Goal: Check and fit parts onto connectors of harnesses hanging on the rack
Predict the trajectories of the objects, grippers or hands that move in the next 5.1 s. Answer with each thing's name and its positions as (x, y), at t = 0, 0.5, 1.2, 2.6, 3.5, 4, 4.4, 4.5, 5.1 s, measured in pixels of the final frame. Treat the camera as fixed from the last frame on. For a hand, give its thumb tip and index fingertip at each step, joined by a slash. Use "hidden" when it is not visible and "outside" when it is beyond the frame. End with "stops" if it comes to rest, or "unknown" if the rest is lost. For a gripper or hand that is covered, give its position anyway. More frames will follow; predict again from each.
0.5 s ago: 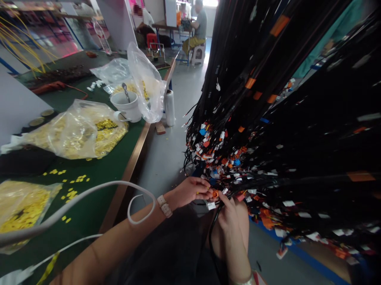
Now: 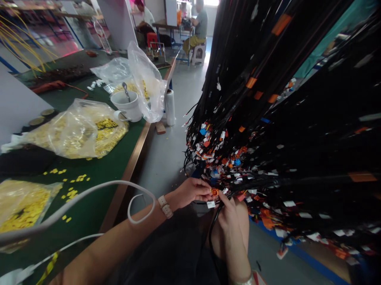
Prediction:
left hand: (213, 190)/(214, 192) (216, 194)/(215, 196) (215, 195)/(213, 197) (215, 200)/(222, 200) (218, 201)/(224, 199) (215, 191)/(218, 193) (212, 198)/(213, 195) (212, 196)/(212, 191) (205, 187)/(207, 181)

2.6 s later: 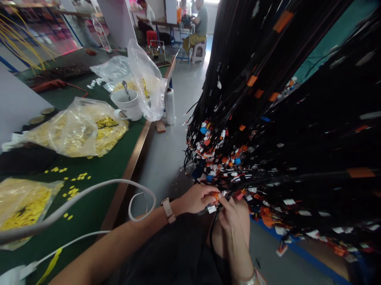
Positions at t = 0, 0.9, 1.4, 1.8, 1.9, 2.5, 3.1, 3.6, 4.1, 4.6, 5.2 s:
left hand: (216, 198)/(223, 199) (218, 199)/(225, 197) (216, 189)/(218, 192) (212, 196)/(213, 193) (212, 194)/(213, 189) (205, 185)/(208, 179) (207, 179)/(209, 179) (208, 184)/(212, 180) (208, 178)/(210, 183) (211, 183)/(212, 184) (213, 188)/(212, 190)

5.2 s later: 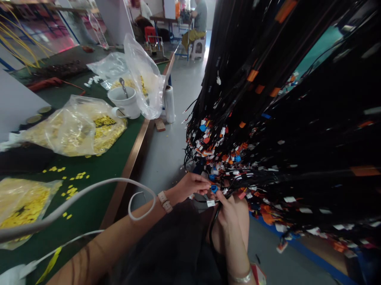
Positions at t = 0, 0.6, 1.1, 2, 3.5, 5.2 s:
left hand: (213, 186)/(212, 188) (214, 188)/(217, 189) (215, 189)/(215, 189) (221, 189)/(217, 197) (200, 179)/(199, 174) (213, 185)/(212, 189)
right hand: (216, 190)/(219, 182) (215, 191)/(218, 180) (214, 192)/(218, 181) (214, 195)/(216, 185) (212, 197)/(214, 182) (216, 191)/(218, 187)

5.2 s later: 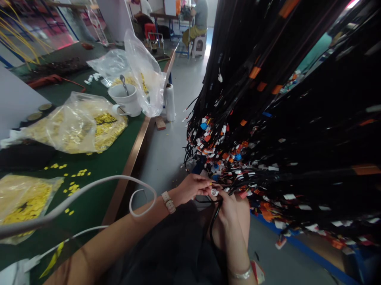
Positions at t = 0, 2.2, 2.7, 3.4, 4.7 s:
left hand: (214, 183)/(212, 187) (214, 193)/(215, 196) (213, 192)/(215, 194) (222, 195)/(219, 200) (220, 195)/(217, 203)

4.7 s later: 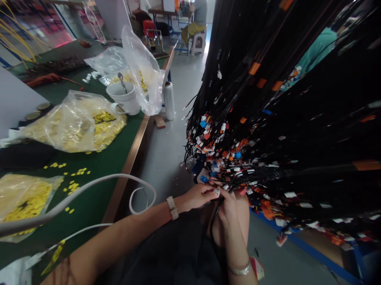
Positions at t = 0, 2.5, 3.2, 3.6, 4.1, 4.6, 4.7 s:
black wire harness with orange, blue and white connectors: (217, 195) (208, 218) (208, 228) (211, 226) (209, 227) hidden hidden
bunch of black harness ends with connectors: hidden hidden (202, 198) (203, 198) (204, 197) (207, 185) (212, 181)
right hand: (216, 186)/(219, 180) (210, 213)/(209, 208) (209, 216)/(210, 212) (210, 211)/(210, 209) (224, 233)/(226, 216) (217, 175)/(215, 171) (224, 171)/(218, 171)

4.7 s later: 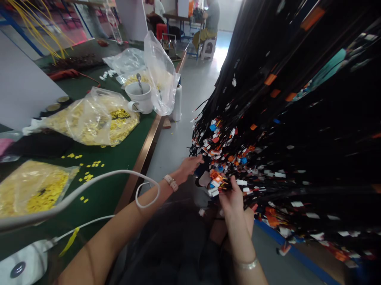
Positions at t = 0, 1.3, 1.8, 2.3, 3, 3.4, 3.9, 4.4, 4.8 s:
bunch of black harness ends with connectors: (219, 184) (225, 196) (222, 195) (221, 194) (223, 197) (226, 198) (224, 191) (222, 189) (220, 190)
handful of small yellow clips: hidden hidden hidden hidden outside (228, 282) (223, 198) (220, 195) (219, 192)
left hand: (203, 156)/(204, 164) (147, 257)/(146, 271) unknown
right hand: (232, 175)/(226, 175) (238, 180)/(234, 182) (235, 182)/(231, 182) (233, 182)/(231, 182) (236, 181)/(232, 182) (244, 183)/(233, 183) (235, 178)/(231, 183) (231, 177)/(231, 181) (229, 177)/(230, 181)

